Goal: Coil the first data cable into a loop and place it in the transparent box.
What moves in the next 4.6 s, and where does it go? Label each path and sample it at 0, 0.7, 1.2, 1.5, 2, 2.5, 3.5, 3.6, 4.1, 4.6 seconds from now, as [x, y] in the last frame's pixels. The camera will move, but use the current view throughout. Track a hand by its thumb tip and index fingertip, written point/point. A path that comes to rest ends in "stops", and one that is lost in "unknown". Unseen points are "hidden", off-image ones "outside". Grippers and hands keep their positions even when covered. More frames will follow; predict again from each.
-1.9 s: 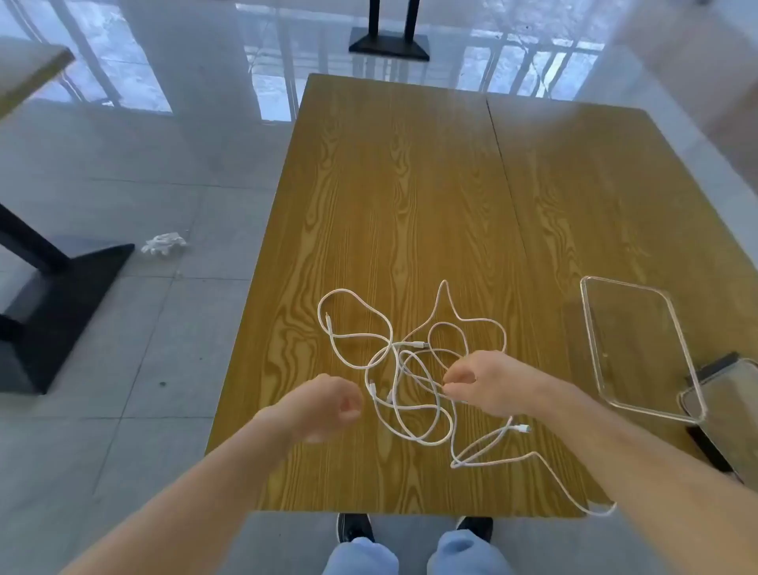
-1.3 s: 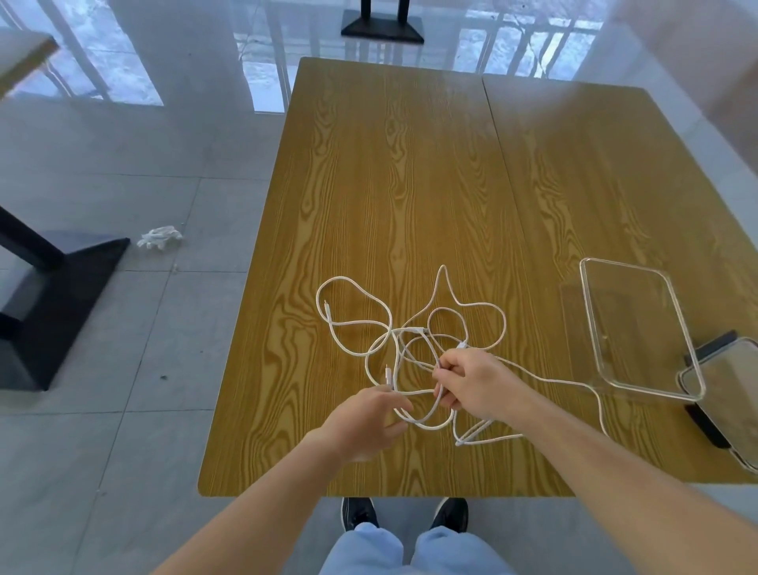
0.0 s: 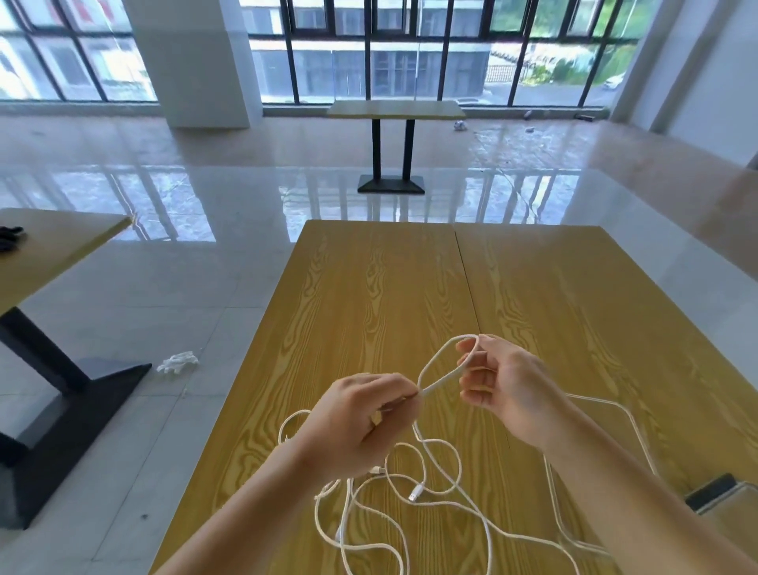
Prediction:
grey-white data cable: [444, 373] [405, 327] [391, 353] [405, 316] [434, 275] [416, 258] [422, 191] [419, 198] [403, 240] [432, 251]
left hand: [413, 390]/[410, 407] [414, 241]/[424, 255] [368, 213]/[371, 232] [389, 221]/[416, 263] [441, 208]/[468, 274] [420, 202]/[436, 237] [383, 108]/[407, 111] [373, 102]/[396, 105] [365, 123]/[372, 135] [433, 196]/[454, 226]
right hand: [477, 343]/[454, 352] [387, 373]/[385, 363] [414, 357]/[391, 353] [431, 314]/[414, 320] [476, 215]/[470, 227] [489, 219]/[477, 211] [475, 251]/[452, 260] [474, 259]/[463, 276] [475, 270]/[469, 281] [504, 224]/[503, 228]

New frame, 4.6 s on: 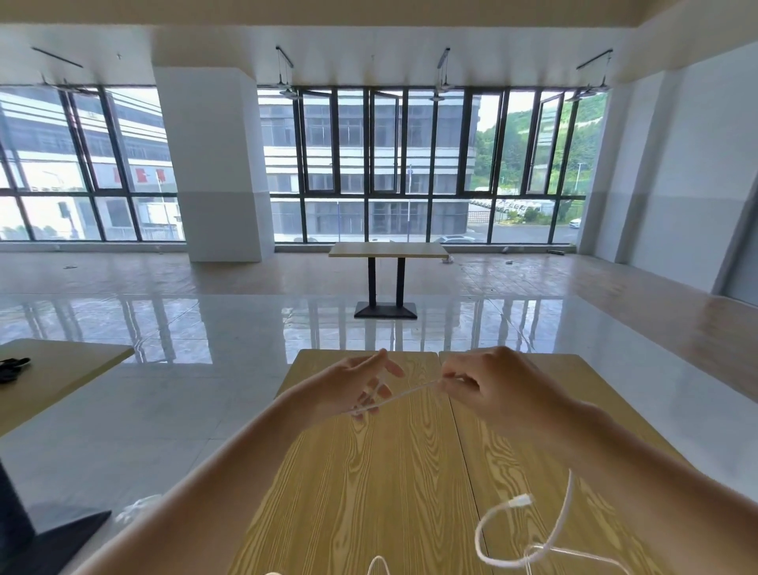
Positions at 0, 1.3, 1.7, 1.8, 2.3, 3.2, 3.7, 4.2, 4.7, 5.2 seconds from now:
grey-white data cable: [385, 401] [355, 387] [350, 397] [349, 399] [342, 401] [345, 386] [337, 397] [358, 393] [372, 413] [385, 433]
left hand: [387, 353]/[406, 377] [346, 342]/[372, 365] [349, 356]/[372, 381] [349, 360]/[372, 384] [344, 358]/[368, 380] [323, 362]/[344, 358] [310, 379]/[329, 372] [326, 370]/[341, 370] [351, 371]/[374, 389] [379, 388]/[405, 411]
right hand: [438, 379]/[441, 381] [492, 414]/[465, 422] [485, 369]/[472, 382] [487, 362]/[476, 364] [495, 385]/[478, 377] [482, 407]/[457, 395] [448, 414]/[443, 421] [427, 404]/[427, 414] [423, 377]/[417, 379] [418, 367]/[418, 366]

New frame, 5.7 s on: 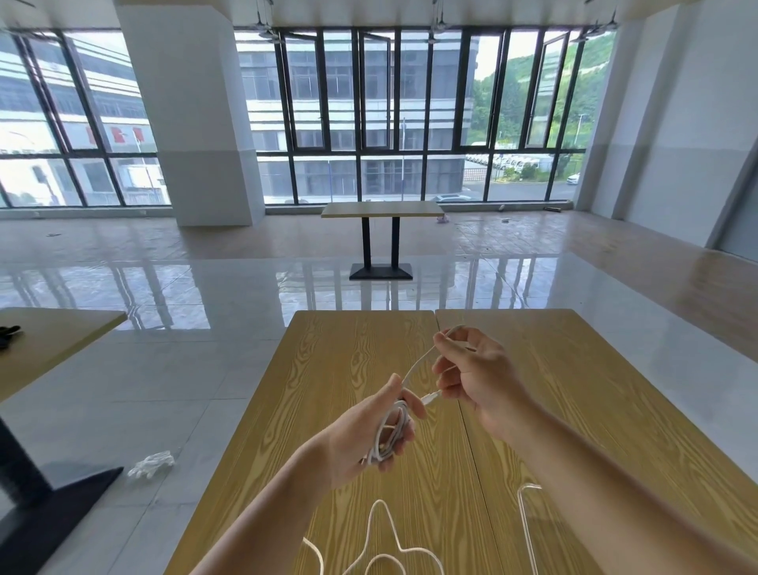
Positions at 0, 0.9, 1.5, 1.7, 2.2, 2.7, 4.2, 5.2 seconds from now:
grey-white data cable: [391, 427] [348, 414] [325, 389] [323, 375] [330, 360] [356, 361] [407, 414] [406, 386]
left hand: [409, 378]/[426, 417] [367, 391]/[390, 380] [328, 352]/[345, 358] [313, 340]/[330, 327] [311, 335]/[332, 329] [343, 326]/[365, 330] [437, 385]/[462, 392] [392, 356]/[419, 341]
right hand: [436, 336]/[435, 341] [446, 371]/[436, 367] [461, 348]/[440, 352] [465, 370]/[432, 356] [420, 360]/[414, 362] [391, 362]/[390, 344] [434, 352]/[439, 354] [421, 381]/[427, 379]

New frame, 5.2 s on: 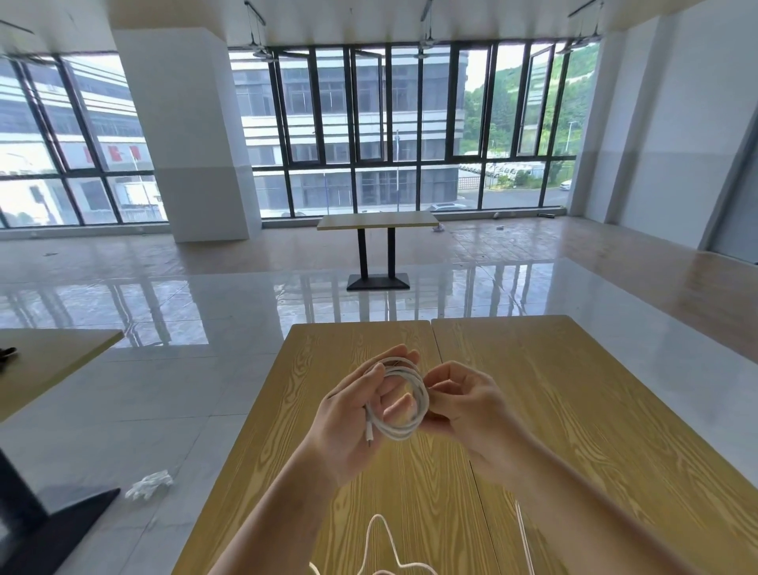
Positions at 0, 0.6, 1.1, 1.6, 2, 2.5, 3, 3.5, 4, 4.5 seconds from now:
grey-white data cable: [396, 400] [388, 399] [390, 403] [370, 405] [382, 428] [397, 461] [465, 509] [554, 541] [574, 550] [586, 555]
left hand: [381, 370]/[408, 355] [371, 371]/[394, 362] [380, 376]/[401, 364] [358, 377]/[377, 371] [365, 392]/[388, 388] [367, 452]/[375, 442] [442, 493]/[444, 481] [538, 518]/[536, 513] [562, 530]/[562, 521] [567, 527]/[573, 528]
right hand: [410, 395]/[416, 393] [412, 403]/[401, 387] [390, 419]/[410, 419] [420, 424]/[418, 422] [389, 423]/[394, 414] [408, 462]/[414, 451] [481, 515]/[486, 503] [578, 541]/[575, 532] [605, 562]/[598, 551] [603, 561]/[604, 563]

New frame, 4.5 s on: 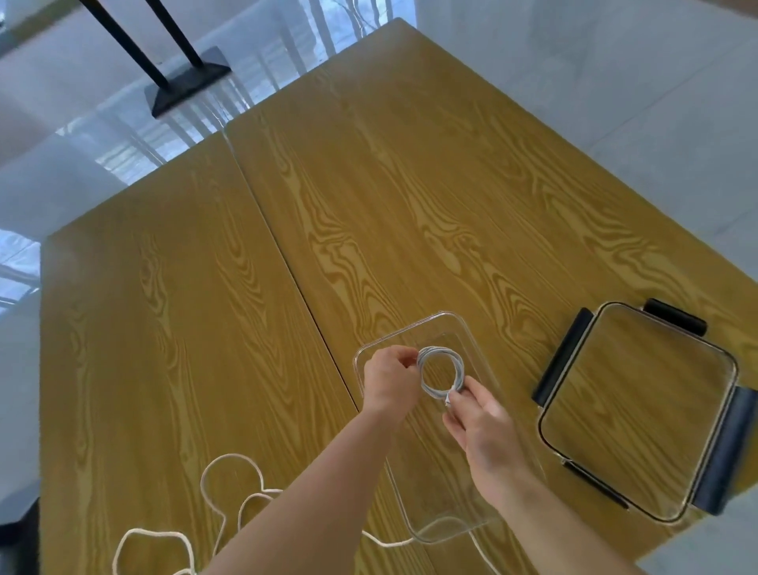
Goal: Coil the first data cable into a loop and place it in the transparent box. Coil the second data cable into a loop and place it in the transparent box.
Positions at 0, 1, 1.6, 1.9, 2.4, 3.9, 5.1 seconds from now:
thick white data cable: [154, 551] [154, 551] [154, 551] [154, 551] [154, 551] outside outside
left hand: [413, 362]/[422, 354] [406, 360]/[413, 348] [404, 372]/[415, 362] [335, 432]/[349, 422] outside outside outside
right hand: [447, 392]/[456, 374] [441, 394]/[453, 369] [472, 386]/[468, 375] [471, 411]/[454, 398] [354, 504]/[330, 510] outside outside

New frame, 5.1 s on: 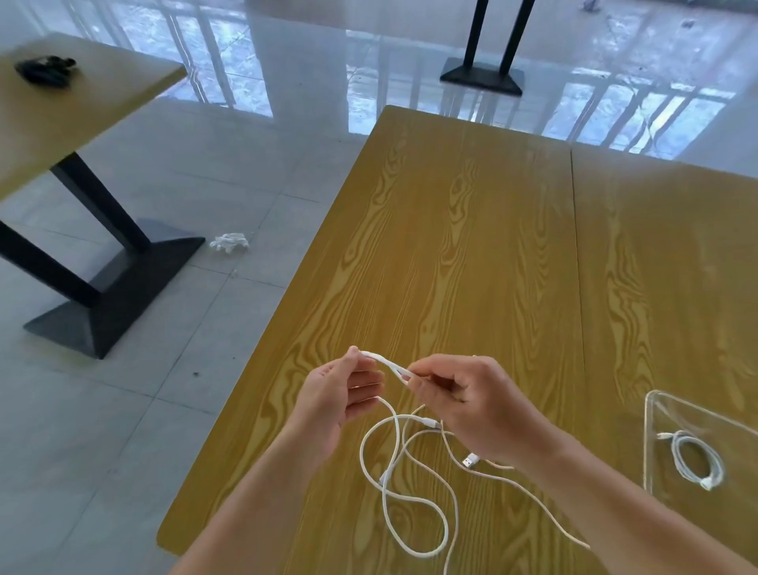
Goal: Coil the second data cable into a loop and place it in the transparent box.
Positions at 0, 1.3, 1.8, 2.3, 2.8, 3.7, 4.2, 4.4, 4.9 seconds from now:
thick white data cable: [388, 409] [505, 292] [550, 261] [482, 338] [432, 317] [476, 309] [482, 311] [478, 333] [482, 314]
left hand: [358, 351]/[376, 367] [443, 239]/[485, 264] [474, 303]/[513, 334] [485, 246]/[505, 238] [421, 180]/[467, 207] [447, 219]/[500, 242] [483, 248]/[525, 269] [514, 250]/[519, 273] [476, 241]/[511, 263]
right hand: [409, 378]/[402, 385] [543, 306]/[522, 310] [632, 253]/[613, 257] [500, 367]/[489, 377] [479, 467]/[466, 485] [500, 299]/[486, 319] [508, 297]/[495, 306] [487, 304]/[474, 313] [480, 321]/[480, 324]

